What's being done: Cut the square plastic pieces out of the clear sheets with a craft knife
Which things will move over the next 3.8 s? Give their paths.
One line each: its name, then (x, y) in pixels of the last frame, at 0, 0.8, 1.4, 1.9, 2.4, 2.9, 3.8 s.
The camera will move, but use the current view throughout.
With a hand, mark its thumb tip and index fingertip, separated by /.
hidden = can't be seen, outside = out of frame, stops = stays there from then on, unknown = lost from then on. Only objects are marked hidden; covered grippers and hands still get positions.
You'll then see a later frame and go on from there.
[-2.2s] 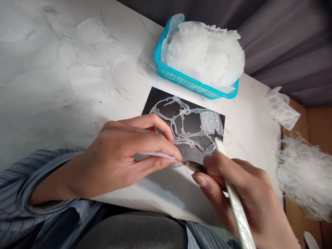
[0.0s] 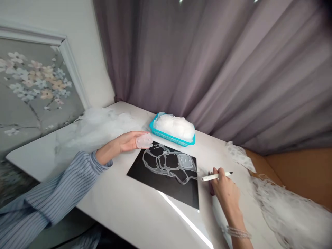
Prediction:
white craft knife: (217, 176) (221, 187) (202, 180) (207, 210) (198, 165) (188, 166) (185, 179)
clear plastic sheet with cut-outs: (169, 162) (169, 162) (171, 160) (165, 156) (160, 152) stops
left hand: (147, 132)/(151, 132) (174, 105)/(171, 102) (180, 170)/(186, 167) unknown
right hand: (214, 172)/(216, 177) (220, 177)/(221, 185) (199, 170)/(196, 168) (187, 187)/(198, 195) (183, 156)/(179, 155) (173, 161)/(169, 162) (173, 168)/(169, 164)

